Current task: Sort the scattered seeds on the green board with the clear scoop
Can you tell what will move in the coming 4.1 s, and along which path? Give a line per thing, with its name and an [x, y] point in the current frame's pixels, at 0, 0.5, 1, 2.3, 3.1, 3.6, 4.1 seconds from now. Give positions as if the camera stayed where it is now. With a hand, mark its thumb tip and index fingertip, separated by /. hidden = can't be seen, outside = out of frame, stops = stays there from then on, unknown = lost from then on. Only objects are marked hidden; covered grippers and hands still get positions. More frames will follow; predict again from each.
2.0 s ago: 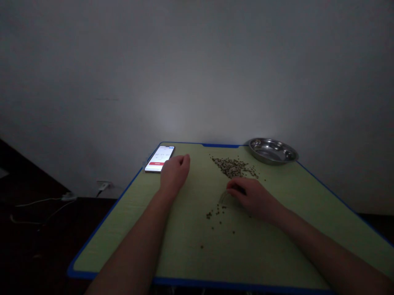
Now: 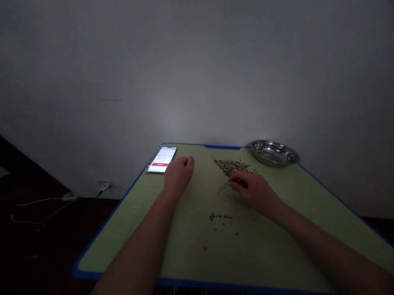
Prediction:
clear semicircular plastic scoop: [227, 190] [237, 182] [237, 184] [228, 192] [235, 186] [226, 190] [223, 187]
right hand: [231, 183]/[229, 185] [239, 177]/[237, 178] [240, 180]/[238, 182] [231, 187]/[230, 189] [236, 181]/[233, 183] [230, 183]/[228, 185] [226, 180]/[224, 182]

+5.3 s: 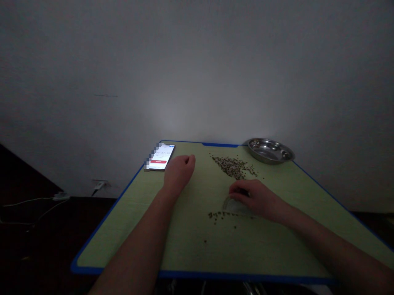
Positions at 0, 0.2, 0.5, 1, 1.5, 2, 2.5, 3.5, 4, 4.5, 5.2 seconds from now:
clear semicircular plastic scoop: [235, 206] [235, 212] [233, 201] [224, 203] [200, 225] [220, 240] [250, 207] [209, 259] [229, 242] [245, 216] [236, 241]
small cluster of seeds: [222, 215] [223, 217] [221, 218] [221, 218] [224, 231] [227, 246] [236, 236] [236, 236] [236, 236] [236, 236] [239, 252]
right hand: [232, 194]/[230, 198] [233, 198]/[231, 203] [235, 193]/[232, 197] [224, 193]/[223, 196] [197, 214]/[194, 218] [211, 229]/[211, 232] [248, 195]/[248, 198] [207, 281]/[202, 290] [238, 275]/[237, 286] [249, 214]/[233, 215] [232, 231]/[223, 230]

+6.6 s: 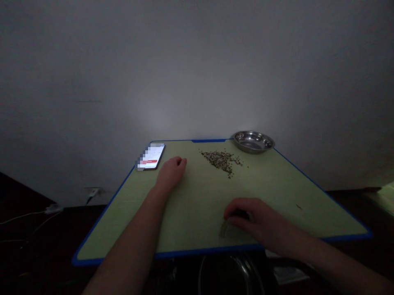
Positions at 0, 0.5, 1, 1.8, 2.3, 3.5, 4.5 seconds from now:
clear semicircular plastic scoop: [231, 229] [226, 193] [206, 170] [200, 141] [192, 148] [188, 153] [192, 180]
left hand: [186, 159]/[184, 169] [184, 159]/[182, 169] [182, 160]/[181, 170] [182, 161]/[181, 170] [177, 155]/[177, 165] [170, 151]/[171, 157] [172, 151]/[174, 157]
right hand: [229, 218]/[225, 223] [234, 194]/[224, 188] [209, 169]/[207, 166] [205, 138]/[201, 138] [194, 148]/[190, 149] [190, 150]/[187, 152] [198, 177]/[191, 181]

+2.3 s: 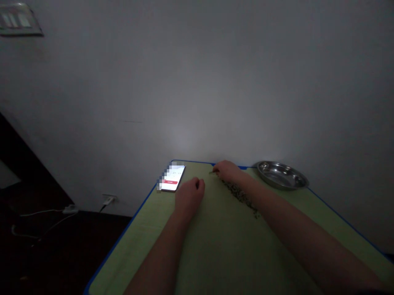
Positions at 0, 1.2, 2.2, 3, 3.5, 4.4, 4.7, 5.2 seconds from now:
clear semicircular plastic scoop: [214, 172] [211, 178] [217, 211] [239, 209] [238, 210] [237, 200] [235, 200] [233, 206]
left hand: [202, 180]/[200, 189] [196, 175]/[196, 180] [198, 175]/[198, 181] [200, 176]/[199, 183] stops
right hand: [217, 173]/[213, 173] [213, 175]/[210, 175] [224, 210]/[216, 213] [245, 204]/[239, 206] [240, 205]/[234, 207] [239, 194]/[235, 197] [236, 195]/[233, 197] [236, 199]/[231, 200]

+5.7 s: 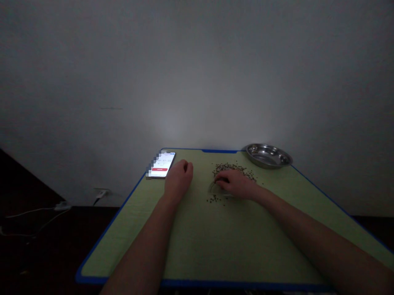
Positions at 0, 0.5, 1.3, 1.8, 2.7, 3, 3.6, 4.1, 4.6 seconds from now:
clear semicircular plastic scoop: [217, 190] [212, 197] [222, 184] [241, 194] [222, 207] [203, 222] [227, 237] [236, 207] [245, 222]
small cluster of seeds: [215, 199] [214, 206] [226, 225] [226, 225] [226, 225] [226, 225] [235, 240] [244, 242] [244, 244]
right hand: [219, 183]/[215, 185] [211, 190]/[206, 191] [227, 182]/[222, 184] [238, 189]/[234, 192] [222, 199]/[216, 201] [204, 210]/[197, 216] [222, 226]/[216, 234] [239, 199]/[233, 202] [240, 211]/[236, 213]

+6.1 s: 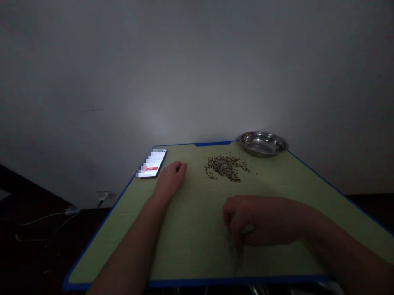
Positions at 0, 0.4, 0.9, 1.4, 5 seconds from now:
clear semicircular plastic scoop: [236, 252] [226, 210] [240, 225] [245, 248] hidden
small cluster of seeds: [241, 249] [238, 244] [238, 247] [243, 269] hidden
right hand: [244, 243]/[237, 257] [232, 207]/[223, 203] [235, 219]/[228, 213] [241, 241]/[233, 232] unknown

